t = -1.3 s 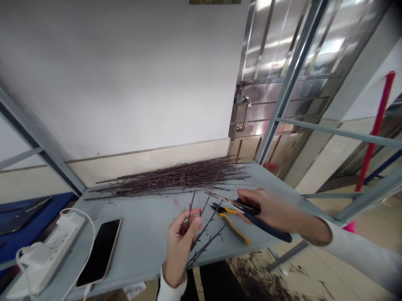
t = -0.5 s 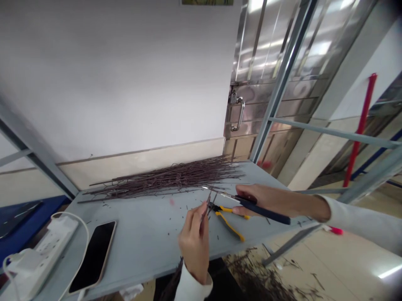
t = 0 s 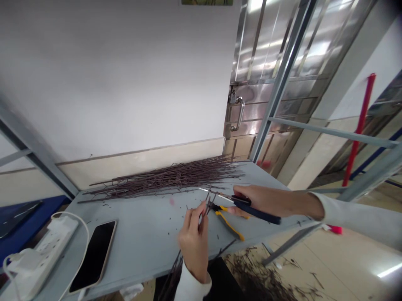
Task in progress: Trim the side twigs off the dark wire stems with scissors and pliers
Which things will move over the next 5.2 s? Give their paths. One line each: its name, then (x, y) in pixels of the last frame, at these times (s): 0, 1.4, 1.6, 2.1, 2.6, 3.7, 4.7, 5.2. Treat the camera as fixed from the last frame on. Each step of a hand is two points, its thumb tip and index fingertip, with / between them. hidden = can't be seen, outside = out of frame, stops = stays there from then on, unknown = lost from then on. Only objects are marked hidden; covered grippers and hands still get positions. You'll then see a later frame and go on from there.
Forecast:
dark-handled scissors: (240, 202) (240, 206) (250, 207) (258, 200) stops
yellow-handled cutting pliers: (226, 216) (226, 216) (226, 216) (226, 216) (226, 214) (212, 195) (210, 195) (206, 199)
small bunch of dark wire stems: (200, 227) (193, 229) (187, 223) (190, 221) (189, 221) (193, 227) (188, 224) (191, 233)
left hand: (203, 214)/(205, 204) (199, 212)/(201, 205) (192, 209)/(192, 204) (191, 206)/(188, 202) (189, 207)/(186, 203) (192, 211)/(192, 206) stops
right hand: (230, 212)/(244, 205) (228, 208)/(243, 201) (238, 210)/(246, 201) (260, 203)/(262, 200) (232, 234)/(229, 213) (219, 206)/(212, 198) (215, 202)/(210, 198) (212, 205)/(210, 191)

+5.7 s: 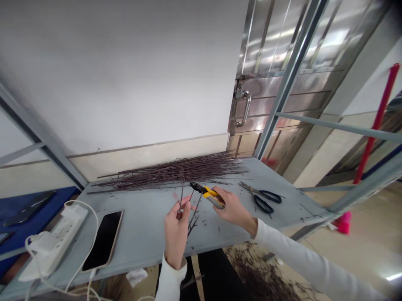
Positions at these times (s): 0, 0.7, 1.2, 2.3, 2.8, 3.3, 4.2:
yellow-handled cutting pliers: (208, 193) (218, 212) (218, 196) (246, 191) (221, 202) (224, 206) (224, 206)
left hand: (192, 202)/(190, 197) (195, 204)/(198, 202) (198, 206)/(200, 202) (189, 204)/(188, 197) (180, 206)/(187, 201) (182, 203)/(190, 200) (182, 179)/(183, 168)
right hand: (215, 206)/(211, 197) (231, 236)/(222, 227) (224, 205)/(218, 194) (239, 199)/(245, 196) (219, 206)/(226, 199) (209, 208)/(198, 210) (189, 221)/(187, 223)

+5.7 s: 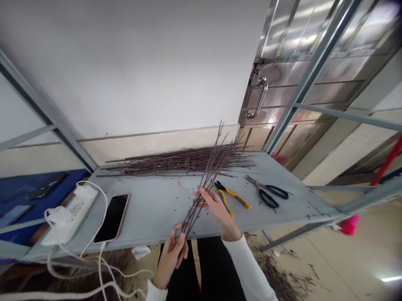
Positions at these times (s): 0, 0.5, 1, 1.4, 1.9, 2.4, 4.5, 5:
small bunch of dark wire stems: (203, 188) (205, 192) (198, 198) (195, 197) (193, 207) (197, 194) (197, 207) (195, 206)
left hand: (185, 232)/(187, 226) (185, 227)/(186, 222) (178, 226)/(178, 226) (178, 226)/(177, 224) (177, 226)/(176, 227) (182, 229)/(180, 231) unknown
right hand: (200, 188)/(198, 188) (193, 198)/(198, 186) (198, 197)/(197, 193) (195, 198)/(194, 192) (195, 199)/(198, 195) (199, 205)/(197, 206) (190, 233)/(188, 231) (185, 230)/(184, 232)

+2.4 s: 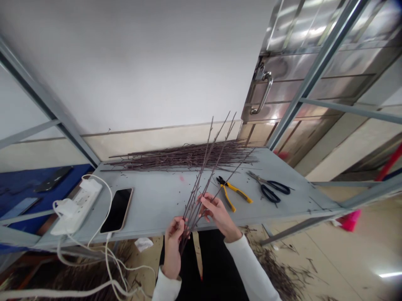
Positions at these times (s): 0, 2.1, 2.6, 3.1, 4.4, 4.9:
small bunch of dark wire stems: (200, 188) (200, 201) (198, 199) (194, 191) hidden hidden
right hand: (202, 198)/(200, 199) (193, 225)/(190, 224) (188, 222)/(187, 224) (191, 202)/(188, 210) unknown

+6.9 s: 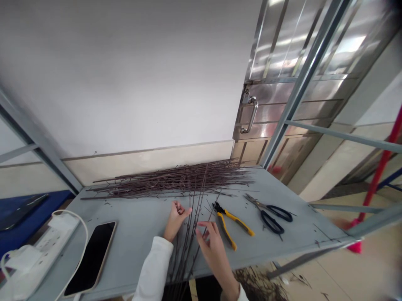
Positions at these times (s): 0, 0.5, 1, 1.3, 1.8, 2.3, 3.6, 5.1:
small bunch of dark wire stems: (189, 233) (188, 234) (186, 237) (184, 238) (181, 240) stops
left hand: (192, 208)/(180, 207) (194, 210)/(183, 207) (190, 211)/(179, 206) (188, 211)/(178, 206) (185, 209)/(178, 206) (187, 213)/(180, 209) (182, 208)/(177, 204) (181, 209)/(174, 206)
right hand: (199, 229)/(197, 226) (196, 224)/(198, 219) (197, 224)/(199, 221) (192, 222)/(188, 222) (183, 225)/(183, 225) (185, 227)/(186, 228) (195, 220)/(203, 206) (195, 231)/(182, 217)

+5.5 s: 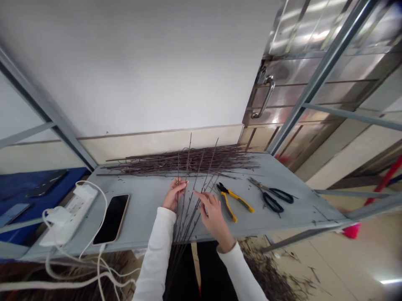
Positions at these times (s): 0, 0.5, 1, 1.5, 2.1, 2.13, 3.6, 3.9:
dark-handled scissors: (267, 191) (267, 191) (271, 193) (270, 166) (208, 166) (206, 166) (208, 162) (218, 162)
small bunch of dark wire stems: (189, 208) (189, 204) (189, 201) stops
right hand: (203, 204)/(193, 192) (264, 196)/(272, 191) (277, 197)/(277, 194) (267, 170)/(279, 162) (207, 164)/(212, 184) (206, 164)/(211, 184) (206, 159)/(221, 179) (219, 158)/(223, 177)

